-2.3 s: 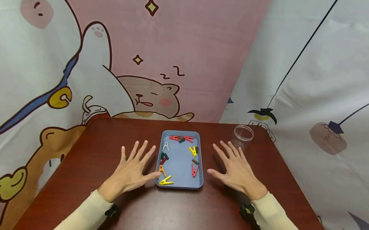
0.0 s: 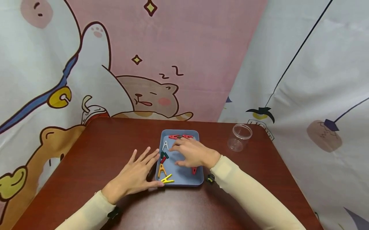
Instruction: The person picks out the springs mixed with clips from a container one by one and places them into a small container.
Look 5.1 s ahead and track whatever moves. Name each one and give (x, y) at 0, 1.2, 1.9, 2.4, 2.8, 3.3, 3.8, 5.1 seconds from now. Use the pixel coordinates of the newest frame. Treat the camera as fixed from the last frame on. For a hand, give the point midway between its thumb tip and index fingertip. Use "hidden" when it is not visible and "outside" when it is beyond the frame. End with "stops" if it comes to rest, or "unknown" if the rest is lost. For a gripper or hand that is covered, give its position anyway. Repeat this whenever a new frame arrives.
dark green spring: (166, 155) (166, 155) (167, 154) (169, 154) (171, 152) (176, 150) (184, 147) (210, 136)
right hand: (176, 158) (169, 156) (170, 156) (172, 156) (175, 154) (181, 152) (188, 149) (215, 139)

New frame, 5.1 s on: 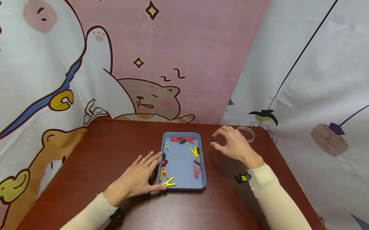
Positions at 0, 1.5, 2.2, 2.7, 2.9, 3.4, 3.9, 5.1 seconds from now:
dark green spring: (212, 139) (242, 132) (242, 144) (242, 153) stops
right hand: (217, 142) (247, 134) (248, 132) (242, 134) (234, 138) (198, 152) (174, 156) (168, 157)

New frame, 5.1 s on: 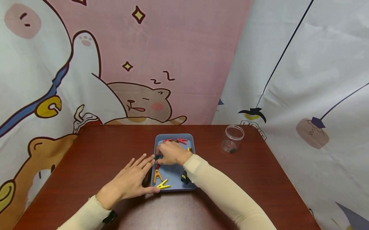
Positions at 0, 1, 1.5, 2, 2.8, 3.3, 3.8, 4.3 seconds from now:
dark green spring: (157, 158) (159, 157) (161, 155) (168, 153) (185, 147) (198, 143) (207, 140) (217, 137)
right hand: (161, 159) (162, 159) (164, 158) (172, 155) (190, 149) (203, 145) (211, 142) (222, 139)

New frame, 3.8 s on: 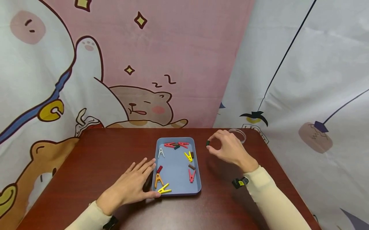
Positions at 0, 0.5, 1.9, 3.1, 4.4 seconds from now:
dark green spring: (208, 143) (218, 140) (232, 133) (235, 150) (235, 150)
right hand: (213, 146) (223, 142) (238, 135) (237, 133) (229, 136)

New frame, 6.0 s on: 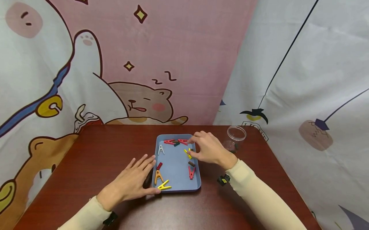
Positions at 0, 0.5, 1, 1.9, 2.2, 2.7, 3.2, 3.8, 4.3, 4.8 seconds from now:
right hand: (192, 149) (182, 154) (174, 158) (166, 167) (164, 169) (164, 169) (164, 166) stops

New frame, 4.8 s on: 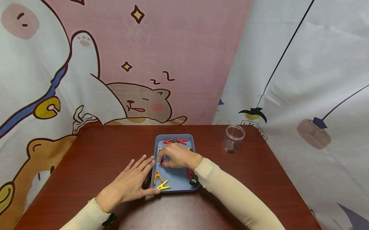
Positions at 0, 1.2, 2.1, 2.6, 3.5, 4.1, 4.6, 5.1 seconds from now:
red spring: (161, 162) (172, 158) (185, 155) (192, 151) (212, 139) (227, 131) (231, 131) (233, 130)
right hand: (164, 164) (176, 161) (189, 157) (198, 152) (217, 140) (231, 133) (235, 132) (236, 131)

